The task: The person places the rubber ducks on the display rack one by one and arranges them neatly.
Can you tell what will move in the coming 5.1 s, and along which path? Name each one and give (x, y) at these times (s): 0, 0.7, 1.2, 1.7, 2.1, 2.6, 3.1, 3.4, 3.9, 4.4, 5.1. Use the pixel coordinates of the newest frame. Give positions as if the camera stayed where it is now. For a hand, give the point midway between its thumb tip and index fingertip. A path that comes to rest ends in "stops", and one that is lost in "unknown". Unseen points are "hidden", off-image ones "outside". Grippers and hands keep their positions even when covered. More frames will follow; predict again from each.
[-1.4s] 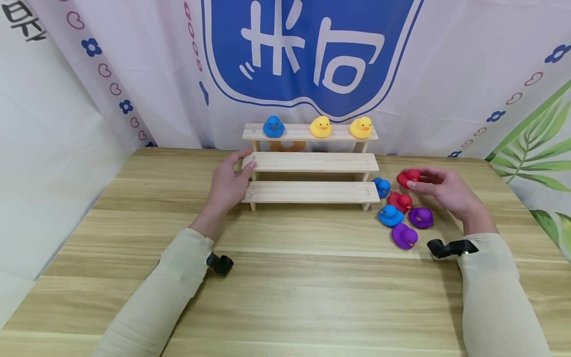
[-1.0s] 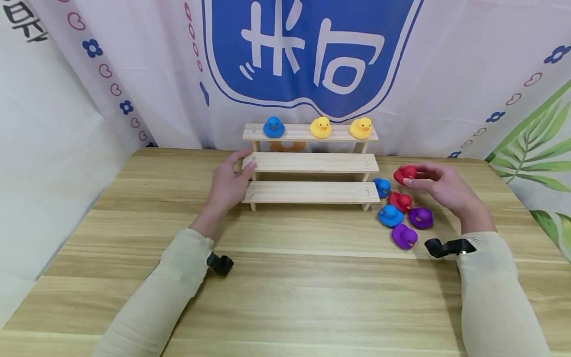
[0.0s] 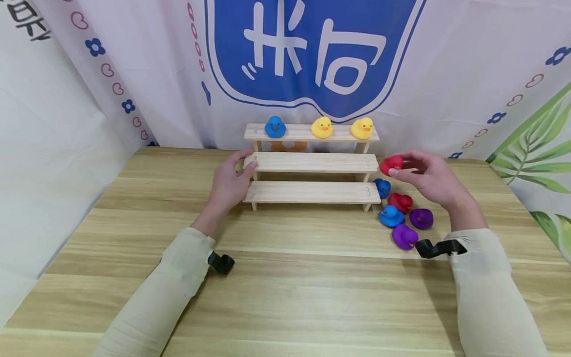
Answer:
red rubber duck: (391, 166) (367, 164) (349, 166) (327, 165) (308, 163) (285, 159) (280, 158) stops
right hand: (381, 164) (358, 164) (338, 166) (317, 166) (296, 163) (273, 158) (267, 158) (266, 158) (277, 156) (297, 161) (323, 161)

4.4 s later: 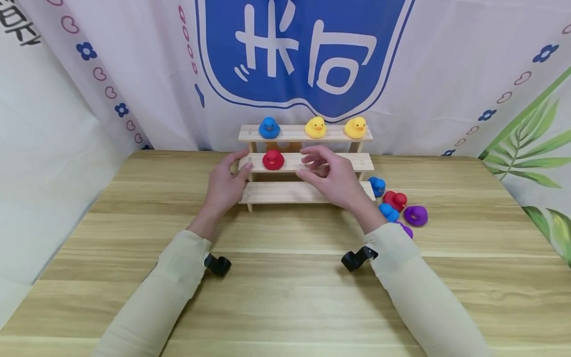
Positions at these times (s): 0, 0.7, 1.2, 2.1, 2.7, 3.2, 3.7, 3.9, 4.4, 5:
blue rubber duck: (377, 186) (377, 186) (377, 186) (377, 186) (377, 186) (377, 186) (377, 187) (377, 187) (379, 178) (384, 165)
right hand: (291, 161) (317, 161) (333, 160) (367, 166) (370, 177) (367, 185) (365, 187) (364, 187) (367, 176) (372, 164)

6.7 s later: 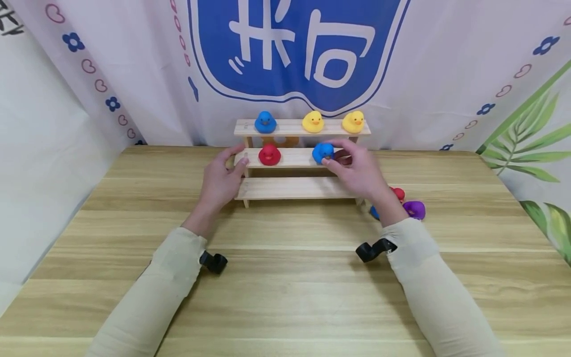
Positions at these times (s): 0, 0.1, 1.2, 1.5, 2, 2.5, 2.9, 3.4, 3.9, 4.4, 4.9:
right hand: (315, 152) (313, 153) (311, 154) (313, 155) (321, 156) (351, 161) (374, 167) (383, 181) (382, 191) (380, 189) (379, 188)

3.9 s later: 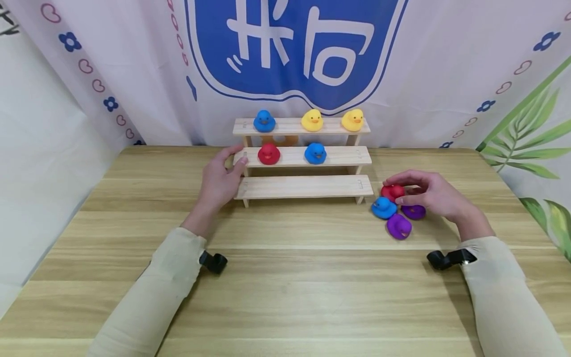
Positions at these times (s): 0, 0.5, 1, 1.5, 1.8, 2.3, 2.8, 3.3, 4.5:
red rubber duck: (393, 192) (390, 190) (390, 189) (392, 181) (392, 174) (384, 160) (364, 153) (354, 151) (351, 153)
right hand: (382, 189) (380, 188) (379, 186) (383, 177) (383, 170) (375, 155) (354, 148) (343, 147) (340, 150)

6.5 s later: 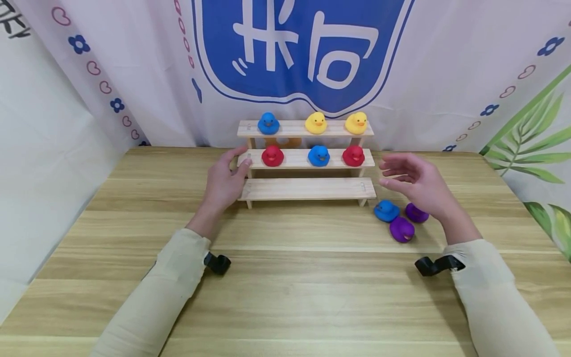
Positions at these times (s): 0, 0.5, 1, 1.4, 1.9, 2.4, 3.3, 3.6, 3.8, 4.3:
blue rubber duck: (386, 210) (386, 210) (386, 210) (386, 210) (385, 210) (388, 202) (388, 194) (384, 191) (380, 190) (373, 187)
right hand: (373, 170) (373, 185) (377, 196) (375, 201) (371, 207) (377, 200) (371, 194) (367, 192) (365, 189) (360, 186)

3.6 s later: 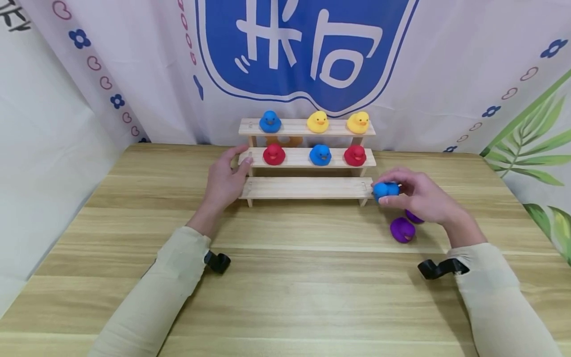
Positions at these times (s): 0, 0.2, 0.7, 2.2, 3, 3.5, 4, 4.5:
blue rubber duck: (385, 191) (381, 190) (375, 187) (361, 186) (357, 186) (337, 185) (304, 186) (285, 186)
right hand: (368, 192) (366, 189) (361, 186) (353, 185) (344, 187) (327, 187) (293, 186) (275, 187)

